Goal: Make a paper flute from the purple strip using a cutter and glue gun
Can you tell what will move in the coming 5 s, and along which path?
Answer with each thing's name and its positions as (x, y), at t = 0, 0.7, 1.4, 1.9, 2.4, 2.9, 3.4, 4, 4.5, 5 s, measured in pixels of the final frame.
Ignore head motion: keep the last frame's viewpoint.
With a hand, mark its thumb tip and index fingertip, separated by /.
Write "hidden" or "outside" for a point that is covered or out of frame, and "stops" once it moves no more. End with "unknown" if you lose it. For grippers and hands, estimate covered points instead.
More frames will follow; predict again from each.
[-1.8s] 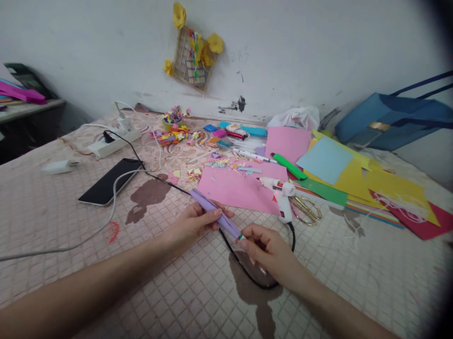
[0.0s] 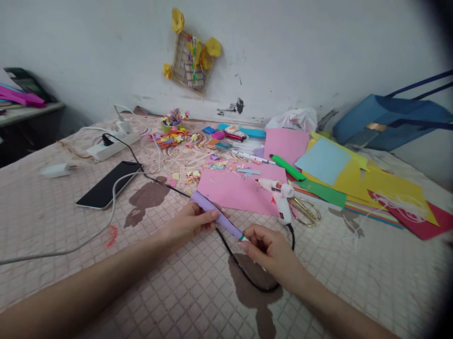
purple paper tube: (217, 215) (216, 214) (213, 213) (211, 210) (192, 194) (203, 195) (204, 197) (224, 222) (218, 228) (212, 218)
white pen with green band: (245, 240) (242, 240) (240, 242) (237, 240) (242, 232) (250, 214) (236, 165) (234, 159) stops
left hand: (221, 212)/(221, 212) (225, 217)/(226, 213) (234, 239)/(234, 226) (232, 227)/(234, 224) (215, 200)/(215, 203) (216, 203)/(218, 207) (217, 205)/(219, 210) (234, 244)/(233, 246) (223, 215)/(225, 225) (216, 204)/(220, 212)
right hand: (241, 244)/(246, 249) (239, 244)/(242, 248) (235, 246)/(237, 249) (234, 245)/(236, 248) (245, 239)/(247, 246) (256, 216)/(249, 226) (231, 169)/(226, 178) (230, 202)/(232, 214) (233, 203)/(228, 214) (289, 222)/(293, 220)

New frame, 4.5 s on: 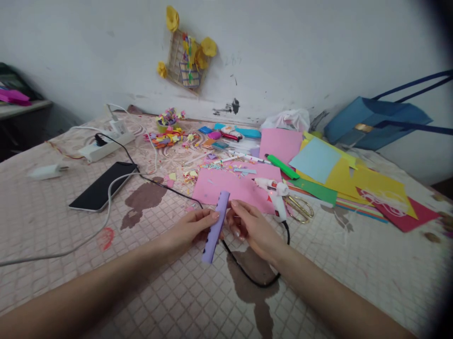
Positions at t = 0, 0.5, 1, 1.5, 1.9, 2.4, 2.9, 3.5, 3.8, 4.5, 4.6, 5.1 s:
purple paper tube: (216, 227) (210, 217) (208, 216) (209, 216) (209, 217) (209, 217) (209, 218) (209, 218) (210, 219) (211, 221) (211, 221) (209, 217)
white hot glue gun: (276, 192) (276, 192) (274, 188) (267, 214) (266, 213) (264, 214) (265, 213) (265, 215) (268, 212) (272, 207) (273, 207) (264, 220)
left hand: (221, 214)/(222, 224) (214, 204)/(217, 211) (214, 204)/(215, 209) (214, 203)/(214, 210) (215, 204)/(215, 210) (214, 204)/(216, 209) (214, 206)/(215, 209) (214, 205)/(215, 209) (214, 207)/(215, 210) (215, 209)/(215, 213) (215, 209)/(215, 212) (214, 205)/(215, 209)
right hand: (230, 202)/(226, 214) (284, 219)/(288, 217) (268, 198)/(272, 205) (260, 226)/(256, 225) (258, 225)/(259, 229) (257, 226)/(258, 230) (258, 224)/(261, 231) (256, 226)/(260, 233) (259, 223)/(263, 231) (262, 218)/(262, 220) (263, 218)/(263, 221) (256, 231)/(261, 237)

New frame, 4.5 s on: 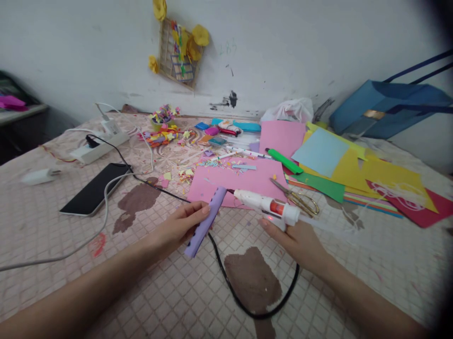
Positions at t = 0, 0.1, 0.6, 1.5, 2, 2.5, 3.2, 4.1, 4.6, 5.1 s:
white hot glue gun: (271, 207) (272, 207) (262, 222) (260, 223) (257, 234) (257, 233) (276, 184) stops
left hand: (211, 210)/(211, 213) (210, 210)/(211, 213) (209, 206)/(211, 210) (209, 205)/(210, 209) (208, 203)/(208, 208) (207, 204)/(208, 208) (212, 211)/(216, 214) (214, 213)/(223, 219) (212, 209)/(214, 215) (215, 215)/(218, 226)
right hand: (262, 218)/(262, 220) (262, 219)/(263, 221) (255, 233)/(261, 239) (253, 233)/(261, 240) (251, 242)/(263, 250) (250, 243)/(260, 250) (270, 196)/(274, 193) (240, 218)/(226, 198) (248, 213)/(238, 212) (242, 214)/(234, 205)

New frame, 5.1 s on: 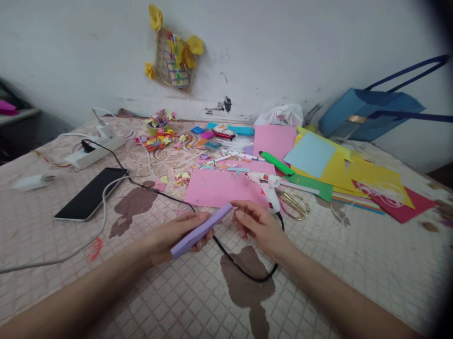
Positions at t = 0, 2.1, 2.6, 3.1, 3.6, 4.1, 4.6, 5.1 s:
purple paper tube: (202, 230) (186, 206) (191, 209) (205, 229) stops
small pale paper strip: hidden hidden (167, 115) (224, 198) (222, 201) (219, 205) (220, 203) (214, 213)
left hand: (211, 216)/(214, 227) (186, 195)/(191, 195) (191, 199)/(197, 200) (208, 213)/(217, 209) (209, 215)/(217, 205) (209, 215)/(217, 208) (208, 216)/(217, 206) (209, 217)/(216, 214)

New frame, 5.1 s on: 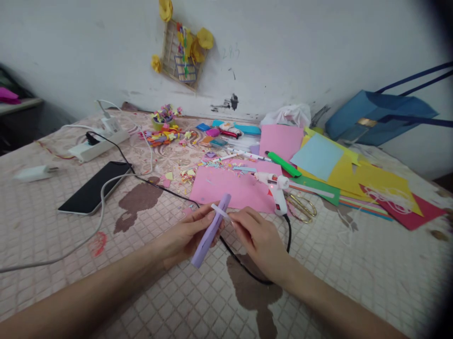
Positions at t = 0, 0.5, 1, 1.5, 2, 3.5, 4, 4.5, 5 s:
small pale paper strip: (222, 212) (221, 213) (218, 216) (216, 218) (214, 221) (216, 221) (218, 219) (222, 213) (225, 208)
left hand: (217, 216)/(223, 213) (217, 216)/(221, 209) (218, 215)/(221, 206) (217, 216)/(220, 202) (220, 217)/(223, 204) (214, 216)/(217, 200) (215, 217)/(220, 201) (217, 217)/(224, 207) (219, 220)/(225, 209)
right hand: (234, 225)/(225, 223) (233, 226)/(227, 226) (231, 229)/(222, 228) (230, 232)/(221, 229) (229, 234)/(221, 231) (230, 231)/(224, 233) (231, 228)/(226, 230) (234, 223)/(227, 225) (237, 219)/(230, 220)

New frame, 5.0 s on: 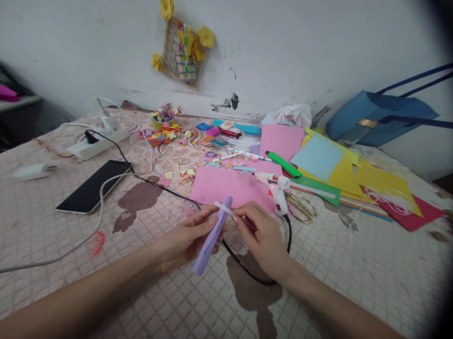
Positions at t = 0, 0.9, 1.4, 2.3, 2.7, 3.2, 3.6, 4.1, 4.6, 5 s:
purple paper tube: (213, 236) (215, 241) (214, 241) (218, 247) (216, 244) (216, 247) (215, 244) (213, 243) (214, 243) (212, 237)
small pale paper strip: (225, 208) (224, 211) (224, 211) (233, 200) (232, 201) (230, 208) (223, 218) (230, 207) (224, 216) (225, 213)
left hand: (219, 220)/(225, 208) (221, 224)/(225, 212) (221, 224)/(226, 214) (226, 234)/(235, 211) (225, 228)/(229, 206) (224, 230)/(229, 210) (221, 227)/(226, 217) (221, 224)/(226, 206) (221, 226)/(225, 221) (219, 220)/(223, 203)
right hand: (237, 218)/(230, 219) (236, 222)/(229, 223) (236, 220)/(229, 221) (238, 211)/(236, 218) (241, 215)/(238, 218) (239, 220)/(235, 222) (233, 227)/(230, 233) (237, 218)/(233, 222) (234, 227)/(228, 230) (234, 225)/(227, 229)

